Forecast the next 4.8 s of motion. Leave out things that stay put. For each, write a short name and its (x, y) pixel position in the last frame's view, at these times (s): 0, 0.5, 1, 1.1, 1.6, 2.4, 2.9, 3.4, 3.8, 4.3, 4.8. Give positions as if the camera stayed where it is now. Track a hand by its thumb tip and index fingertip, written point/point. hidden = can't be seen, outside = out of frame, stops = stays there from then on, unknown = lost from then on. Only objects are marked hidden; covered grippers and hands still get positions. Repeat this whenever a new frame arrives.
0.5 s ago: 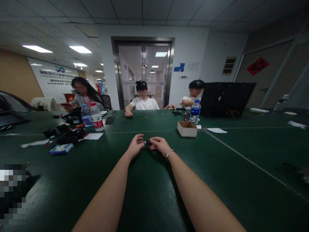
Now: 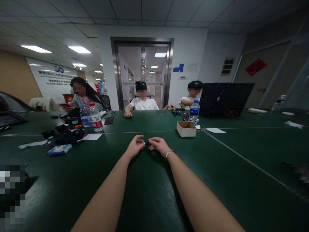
left hand: (145, 143)/(143, 137) (144, 140)/(146, 139) (144, 139)/(146, 141) (145, 140)/(146, 139) (145, 140)/(144, 143) (146, 142)/(146, 143) (145, 141)/(145, 142) (146, 144)/(146, 141) (145, 140)/(145, 144) (145, 140)/(145, 140) (145, 140)/(143, 141)
right hand: (149, 141)/(149, 141) (149, 142)/(148, 141) (149, 142)/(148, 141) (149, 142)/(149, 141) (150, 142)/(149, 140) (150, 142)/(150, 140) (150, 143)/(150, 140) (150, 142)/(150, 139) (149, 144)/(150, 140) (148, 146)/(148, 140) (146, 150)/(145, 144)

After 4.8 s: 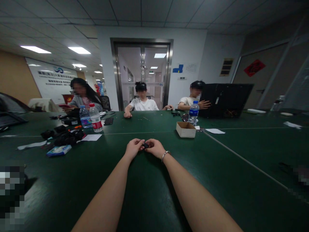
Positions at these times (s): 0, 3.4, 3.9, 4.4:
small black gadget with metal tip: (146, 145) hidden hidden (125, 154)

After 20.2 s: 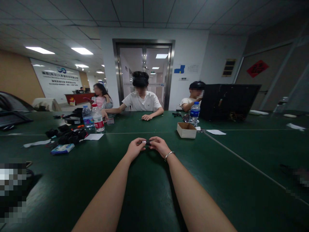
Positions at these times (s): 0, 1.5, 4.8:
right hand: (150, 143)/(150, 140) (144, 149)/(145, 144) (145, 147)/(148, 144)

